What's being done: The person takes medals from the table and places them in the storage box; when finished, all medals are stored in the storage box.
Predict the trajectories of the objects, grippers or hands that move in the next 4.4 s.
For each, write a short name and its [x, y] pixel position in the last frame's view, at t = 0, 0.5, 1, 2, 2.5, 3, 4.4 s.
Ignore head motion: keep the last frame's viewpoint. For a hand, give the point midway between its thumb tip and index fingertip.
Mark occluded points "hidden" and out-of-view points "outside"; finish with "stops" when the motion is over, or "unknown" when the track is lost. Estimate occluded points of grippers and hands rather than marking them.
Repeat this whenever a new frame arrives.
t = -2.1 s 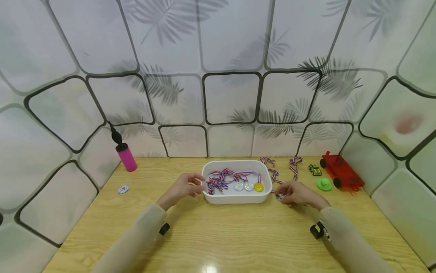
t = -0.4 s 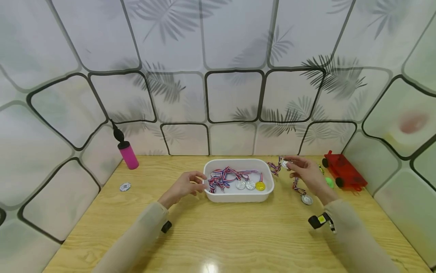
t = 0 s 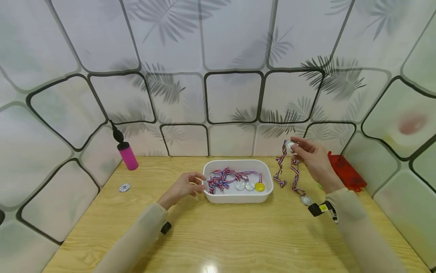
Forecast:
silver medal with striped ribbon: [291, 146] [291, 133] [284, 123] [242, 150] [225, 163] [217, 172] [211, 185]
right hand: [290, 142] [290, 129] [284, 119] [241, 146] [223, 160] [216, 171] [213, 177]

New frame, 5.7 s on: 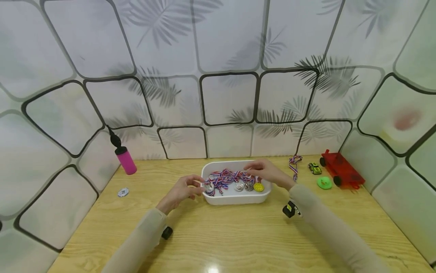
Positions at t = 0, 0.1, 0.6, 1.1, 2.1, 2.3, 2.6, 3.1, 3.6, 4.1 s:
silver medal with striped ribbon: [305, 199] [305, 199] [305, 199] [305, 199] [305, 199] [305, 199] [306, 199] [304, 197] [295, 179] [293, 155]
right hand: [246, 170] [249, 170] [267, 169] [283, 179] [302, 198] [302, 199] [302, 200] [299, 194] [293, 176] [291, 150]

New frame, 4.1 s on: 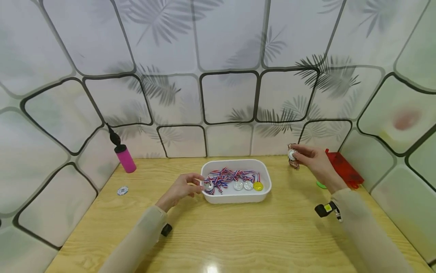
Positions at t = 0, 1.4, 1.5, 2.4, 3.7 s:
silver medal with striped ribbon: [292, 155] [266, 134] [262, 139] [226, 157] [224, 182]
right hand: [291, 150] [264, 131] [260, 135] [223, 155] [223, 179]

